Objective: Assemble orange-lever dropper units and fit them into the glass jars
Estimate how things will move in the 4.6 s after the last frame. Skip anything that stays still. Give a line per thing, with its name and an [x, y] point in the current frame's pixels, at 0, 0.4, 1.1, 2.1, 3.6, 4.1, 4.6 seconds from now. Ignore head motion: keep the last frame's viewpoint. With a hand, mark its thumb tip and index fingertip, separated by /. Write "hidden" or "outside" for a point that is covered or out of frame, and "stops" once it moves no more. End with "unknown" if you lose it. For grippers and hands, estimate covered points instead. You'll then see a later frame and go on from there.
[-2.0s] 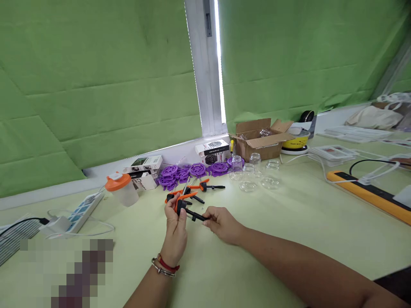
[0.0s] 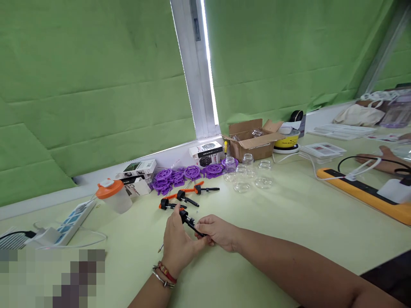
black dropper unit with orange lever: [186, 218] [183, 219] [183, 224] [183, 230] [186, 230] stops
left hand: [205, 234]/[181, 203] [201, 230]/[179, 202] [198, 234]/[182, 212] [195, 243]/[188, 220] [196, 240]/[189, 222] [197, 245]/[191, 226] [202, 246]/[191, 223]
right hand: [193, 228]/[200, 235] [206, 209]/[204, 211] [202, 215]/[201, 218] [196, 232]/[193, 234] [197, 229]/[195, 232] [194, 235]/[198, 236] [195, 232]/[199, 236]

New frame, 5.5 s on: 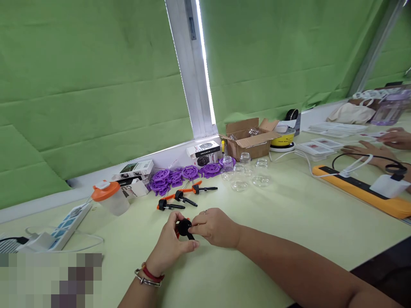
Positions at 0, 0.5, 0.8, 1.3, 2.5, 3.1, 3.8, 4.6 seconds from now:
left hand: [197, 241]/[183, 222] [198, 246]/[185, 226] [198, 245]/[185, 226] [195, 243]/[184, 226] [199, 247]/[187, 228] [201, 244]/[185, 225] [202, 235]/[186, 212] [201, 234]/[186, 214]
right hand: [196, 231]/[190, 232] [195, 233]/[193, 236] [195, 233]/[194, 235] [196, 233]/[194, 234] [194, 236]/[198, 238] [195, 231]/[193, 234] [189, 227]/[193, 233] [193, 225]/[196, 227]

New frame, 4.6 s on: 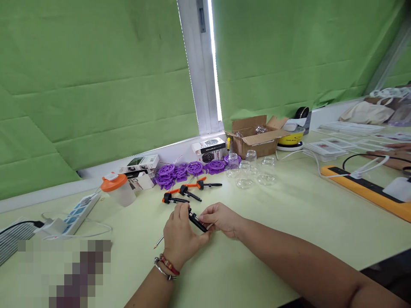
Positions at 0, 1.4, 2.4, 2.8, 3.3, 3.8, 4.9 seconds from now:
left hand: [205, 227]/[191, 207] [203, 228]/[191, 208] [204, 226]/[189, 210] [203, 229]/[188, 215] [202, 232]/[190, 217] [202, 234]/[192, 218] [203, 232]/[189, 216]
right hand: [198, 218]/[201, 220] [197, 219]/[199, 220] [195, 220]/[198, 220] [200, 221]/[192, 225] [200, 224]/[194, 228] [200, 229]/[194, 226] [207, 234]/[200, 224]

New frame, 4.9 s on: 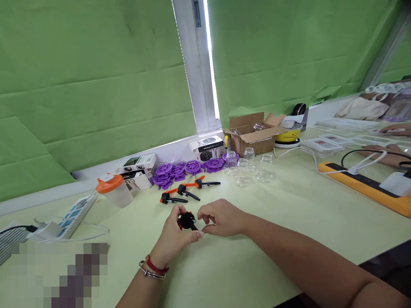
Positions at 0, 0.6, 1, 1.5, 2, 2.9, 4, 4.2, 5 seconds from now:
black dropper unit with orange lever: [187, 221] [189, 221] [188, 221] [189, 220] [189, 220] [191, 218] [186, 208] stops
left hand: [201, 233]/[187, 217] [201, 233]/[188, 216] [201, 233]/[188, 217] [201, 232]/[188, 217] [201, 231]/[187, 216] [204, 232]/[187, 211] [186, 209]/[176, 203] [190, 211]/[186, 210] [191, 212]/[186, 213]
right hand: [205, 235]/[198, 225] [205, 235]/[198, 225] [205, 234]/[197, 223] [205, 234]/[197, 224] [204, 231]/[196, 221] [194, 227]/[198, 240] [202, 213]/[204, 219] [204, 212]/[206, 217] [202, 213]/[199, 213]

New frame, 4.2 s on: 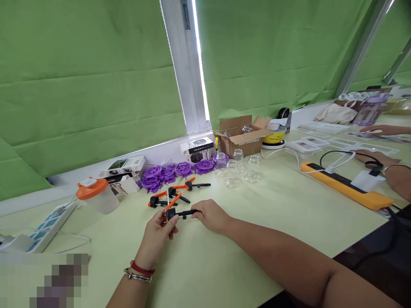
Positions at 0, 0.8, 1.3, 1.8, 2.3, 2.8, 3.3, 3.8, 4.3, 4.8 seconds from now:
black dropper unit with orange lever: [175, 213] [174, 213] [151, 214] [131, 214] [140, 210] stops
black dropper unit with orange lever: [191, 185] [191, 185] [191, 185] [191, 185] [191, 185] [191, 185] [191, 185] [192, 189] [186, 195] [185, 196]
right hand: [193, 215]/[196, 220] [191, 216]/[189, 216] [193, 215]/[190, 211] [194, 215]/[190, 212] [194, 216]/[191, 215] [195, 213]/[190, 208] [207, 188]/[203, 186] [209, 189]/[206, 188] [207, 189]/[203, 190] [206, 189]/[202, 190]

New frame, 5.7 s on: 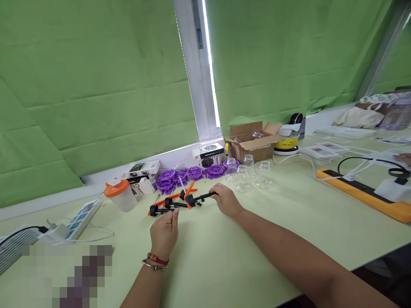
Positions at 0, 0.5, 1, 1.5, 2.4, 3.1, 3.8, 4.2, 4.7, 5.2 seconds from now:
black dropper unit with orange lever: [193, 200] [191, 208] [194, 213] [195, 211] [195, 212] [195, 211] [186, 212] [184, 213] [180, 212] [187, 214]
clear glass jar: [242, 180] [242, 180] [242, 180] [242, 180] [242, 180] [242, 180] [242, 180] [242, 178] [221, 192] [213, 211]
left hand: [176, 211]/[172, 227] [172, 209]/[173, 223] [181, 212]/[180, 214] [180, 213]/[180, 217] [181, 211]/[176, 225] [183, 211]/[182, 211] [185, 210]/[187, 214] [185, 209]/[187, 213] [179, 208]/[183, 211] [186, 211]/[189, 215]
right hand: [213, 194]/[209, 195] [214, 205]/[210, 206] [217, 206]/[212, 207] [217, 204]/[213, 205] [217, 205]/[212, 206] [218, 205]/[213, 206] [234, 179]/[247, 165] [236, 188]/[246, 176] [236, 197]/[223, 184] [221, 221]/[208, 200]

